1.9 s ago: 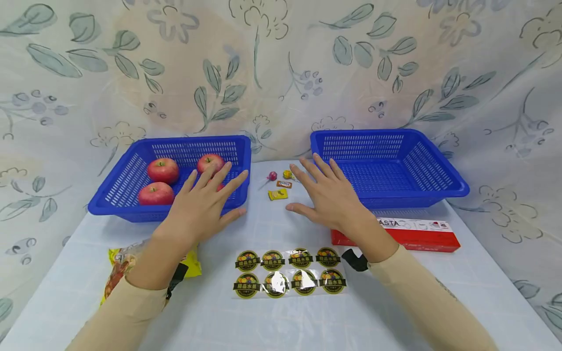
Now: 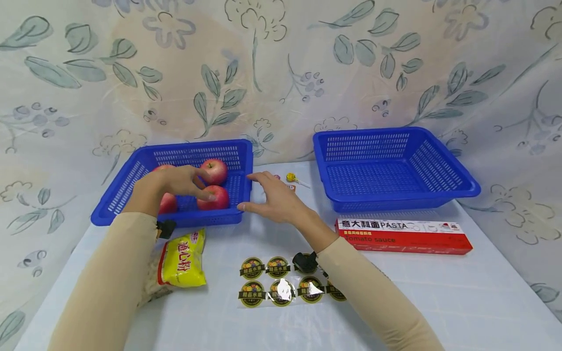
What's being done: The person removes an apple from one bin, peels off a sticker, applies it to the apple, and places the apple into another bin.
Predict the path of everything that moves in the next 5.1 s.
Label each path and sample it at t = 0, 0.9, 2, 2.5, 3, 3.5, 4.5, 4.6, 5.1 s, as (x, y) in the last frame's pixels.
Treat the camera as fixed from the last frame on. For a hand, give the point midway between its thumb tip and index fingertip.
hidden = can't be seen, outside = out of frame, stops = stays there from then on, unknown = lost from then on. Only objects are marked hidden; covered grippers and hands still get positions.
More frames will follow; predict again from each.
red apple: (213, 199) (217, 201) (235, 197) (271, 226) (283, 232) stops
left hand: (214, 190) (218, 201) (234, 194) (273, 225) (286, 227) (279, 225) (249, 271) (249, 267) (252, 267)
right hand: (244, 191) (246, 191) (272, 192) (309, 217) (308, 236) (293, 230) (283, 242) (280, 245) (266, 259)

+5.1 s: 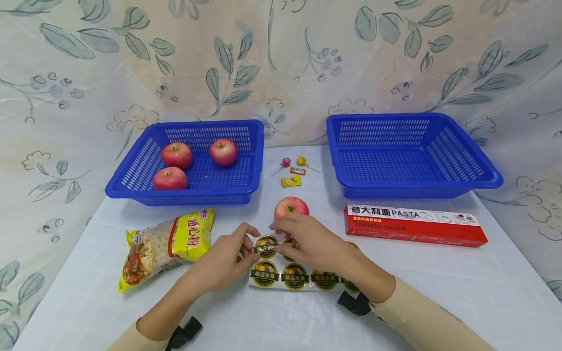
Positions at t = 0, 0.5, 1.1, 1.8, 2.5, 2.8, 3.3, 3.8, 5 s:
clear plastic sticker sheet: (306, 265) (305, 270) (302, 274) (306, 278) stops
round black and gold sticker: (266, 247) (265, 253) (270, 246) (289, 238) (292, 229) (293, 228) (293, 226) stops
round black and gold sticker: (291, 252) (289, 257) (285, 262) (288, 266) stops
left hand: (260, 248) (261, 250) (257, 265) (282, 242) (284, 230) (284, 230) (283, 226) stops
right hand: (274, 242) (274, 247) (282, 242) (298, 236) (305, 227) (304, 226) (303, 219) (301, 219) (298, 214)

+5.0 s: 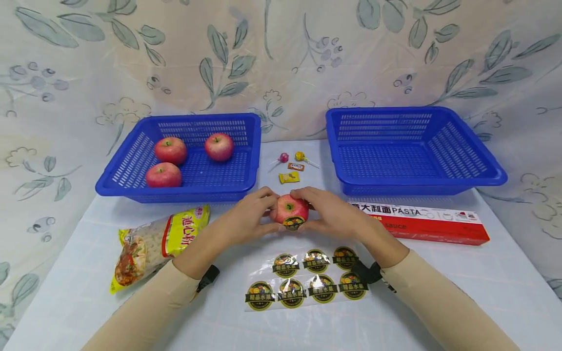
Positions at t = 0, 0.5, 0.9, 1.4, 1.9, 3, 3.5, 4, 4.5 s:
red apple: (291, 212) (298, 216) (337, 185) (363, 140) (359, 139) (353, 144) stops
red apple: (163, 176) (163, 176) (163, 176) (163, 176) (163, 176) hidden (165, 178) (176, 155) (237, 168)
round black and gold sticker: (293, 222) (299, 229) (343, 199) (365, 147) (360, 145) (352, 149) stops
left hand: (280, 225) (278, 220) (256, 199) (239, 192) (223, 189) unknown
right hand: (296, 213) (301, 216) (341, 188) (367, 138) (362, 137) (357, 136) (347, 136) (339, 154) (318, 177)

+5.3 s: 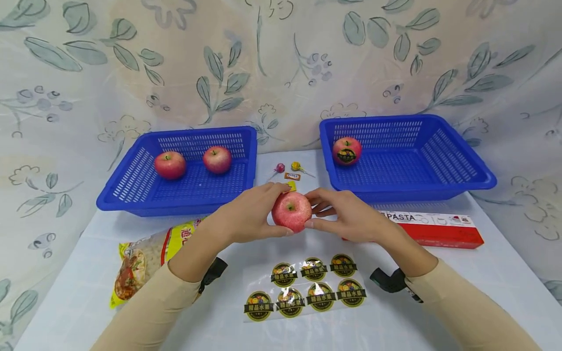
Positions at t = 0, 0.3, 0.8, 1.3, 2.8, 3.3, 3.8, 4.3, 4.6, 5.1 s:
round black and gold sticker: (284, 275) (284, 275) (284, 275) (284, 275) (286, 277) (290, 260) (296, 240) (295, 236) (295, 233) (297, 231)
left hand: (293, 212) (294, 218) (295, 220) (272, 251) (271, 277) (281, 264) (286, 246) (285, 240) (285, 238) (289, 231)
right hand: (305, 214) (307, 221) (312, 224) (315, 251) (292, 268) (297, 254) (305, 240) (308, 238) (308, 233) (307, 229)

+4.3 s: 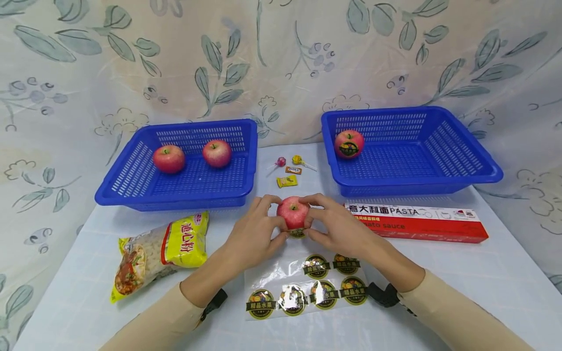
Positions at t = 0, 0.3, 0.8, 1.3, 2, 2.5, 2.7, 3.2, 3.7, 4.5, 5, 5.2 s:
red apple: (294, 214) (294, 213) (295, 213) (295, 214) (297, 215) (296, 215) (306, 217) (359, 157) (378, 133) (383, 147) stops
round black and gold sticker: (297, 231) (297, 228) (299, 226) (299, 226) (299, 225) (298, 227) (311, 232) (365, 170) (382, 142) (386, 154) stops
left hand: (286, 235) (286, 234) (290, 227) (287, 231) (286, 229) (284, 228) (280, 221) (243, 197) (189, 153) (169, 157) (169, 158) (170, 162)
right hand: (310, 233) (310, 229) (309, 225) (308, 223) (306, 218) (300, 218) (311, 220) (364, 160) (382, 134) (388, 146) (385, 137) (383, 130)

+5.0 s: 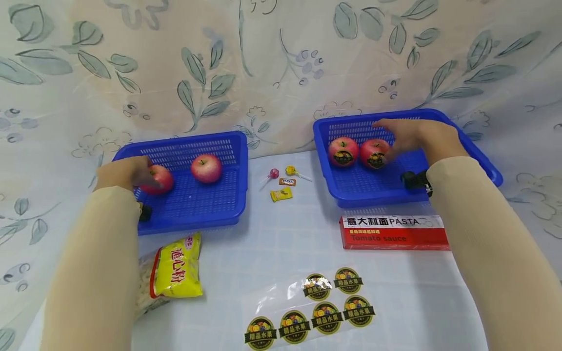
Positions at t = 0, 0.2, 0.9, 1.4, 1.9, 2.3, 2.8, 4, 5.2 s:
red apple: (156, 180) (154, 184) (207, 168) (280, 208) (290, 228) (291, 234) stops
round black and gold sticker: (317, 288) (317, 288) (317, 288) (317, 288) (317, 288) (317, 288) (317, 288) (319, 289) (296, 258)
left hand: (153, 176) (154, 179) (208, 164) (280, 206) (293, 226) (293, 231) (277, 271) (300, 289) (288, 262)
right hand: (379, 142) (377, 137) (329, 164) (300, 206) (304, 228) (305, 234) (321, 248) (321, 284) (309, 259)

